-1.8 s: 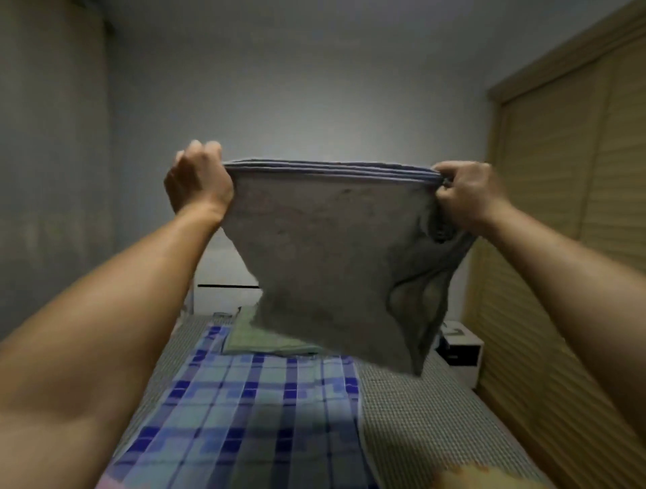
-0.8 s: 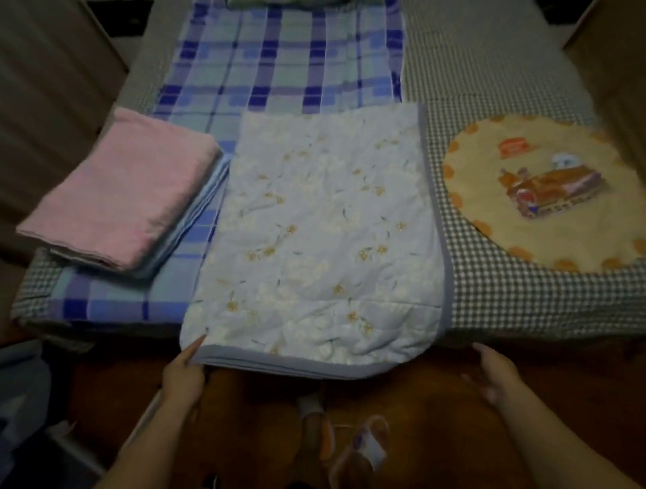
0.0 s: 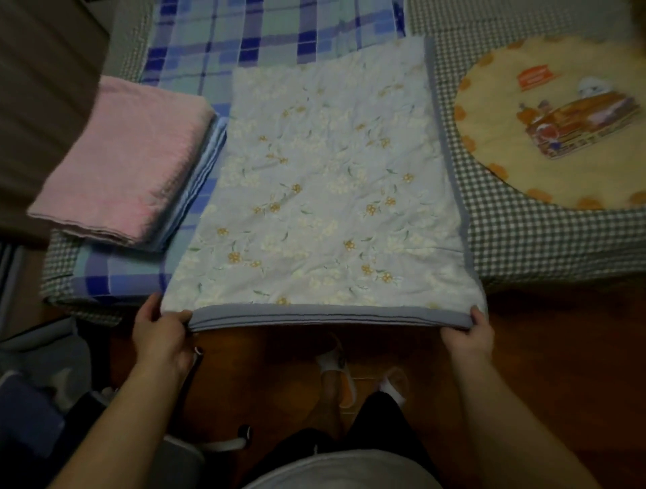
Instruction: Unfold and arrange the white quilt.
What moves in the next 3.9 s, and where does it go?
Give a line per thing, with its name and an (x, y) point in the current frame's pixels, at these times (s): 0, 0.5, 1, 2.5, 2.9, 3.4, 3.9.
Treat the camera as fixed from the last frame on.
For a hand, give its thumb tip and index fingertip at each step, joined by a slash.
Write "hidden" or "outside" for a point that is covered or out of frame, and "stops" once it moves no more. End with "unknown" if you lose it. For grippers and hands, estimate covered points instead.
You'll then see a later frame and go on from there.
white floral quilt: (328, 192) (329, 204) outside (323, 168) (326, 160) (326, 141) (328, 128)
left hand: (189, 312)/(163, 291) (204, 340)/(204, 338) outside (162, 174)/(155, 145) (220, 122)/(219, 134) (220, 96)/(220, 109) (269, 97)/(257, 80)
right hand: (469, 298)/(463, 299) (488, 320)/(490, 318) outside (528, 84)/(535, 88) (412, 88)/(424, 90) (419, 60)/(428, 63) (394, 54)/(408, 44)

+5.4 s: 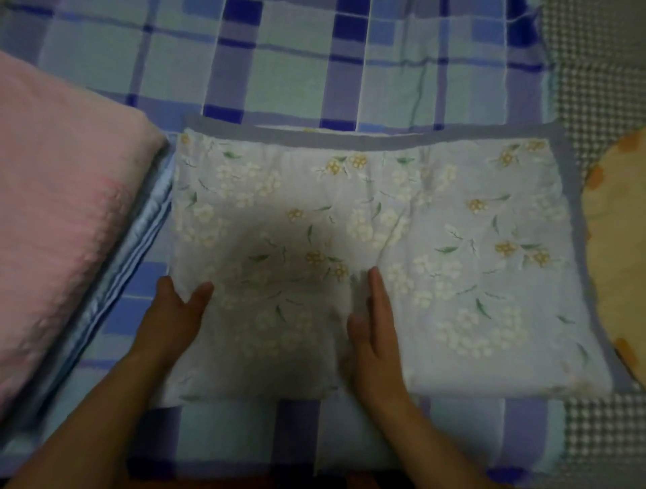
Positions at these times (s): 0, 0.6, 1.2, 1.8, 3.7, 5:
white floral quilt: (384, 264) (372, 267) (384, 270) (495, 271) (351, 327) outside
left hand: (210, 284)/(183, 285) (200, 280)/(187, 278) (219, 317)/(220, 277) (632, 329)/(596, 279) (266, 425)/(291, 417) outside
right hand: (352, 310)/(374, 275) (348, 139)/(360, 124) (335, 300)/(355, 267) (560, 240)/(565, 225) (449, 284)/(444, 279) (4, 128)/(37, 109)

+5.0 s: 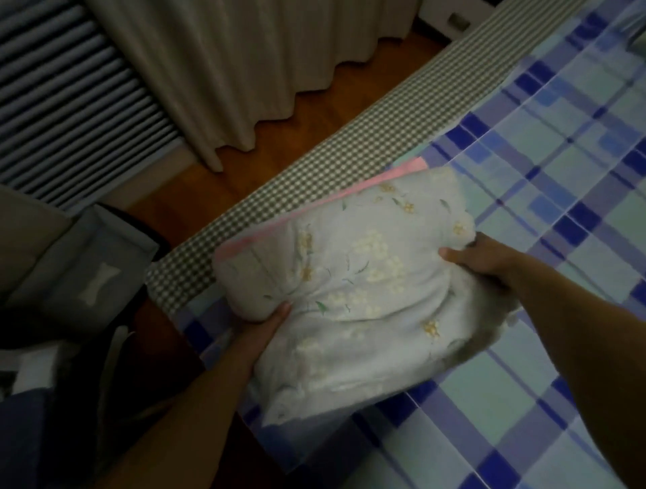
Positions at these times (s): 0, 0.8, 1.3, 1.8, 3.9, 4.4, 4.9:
white floral quilt: (363, 292) (368, 300) outside hidden outside outside outside
folded pink blanket: (348, 189) (438, 173) outside hidden outside outside outside
right hand: (437, 253)/(444, 241) (459, 279)/(476, 275) outside unknown

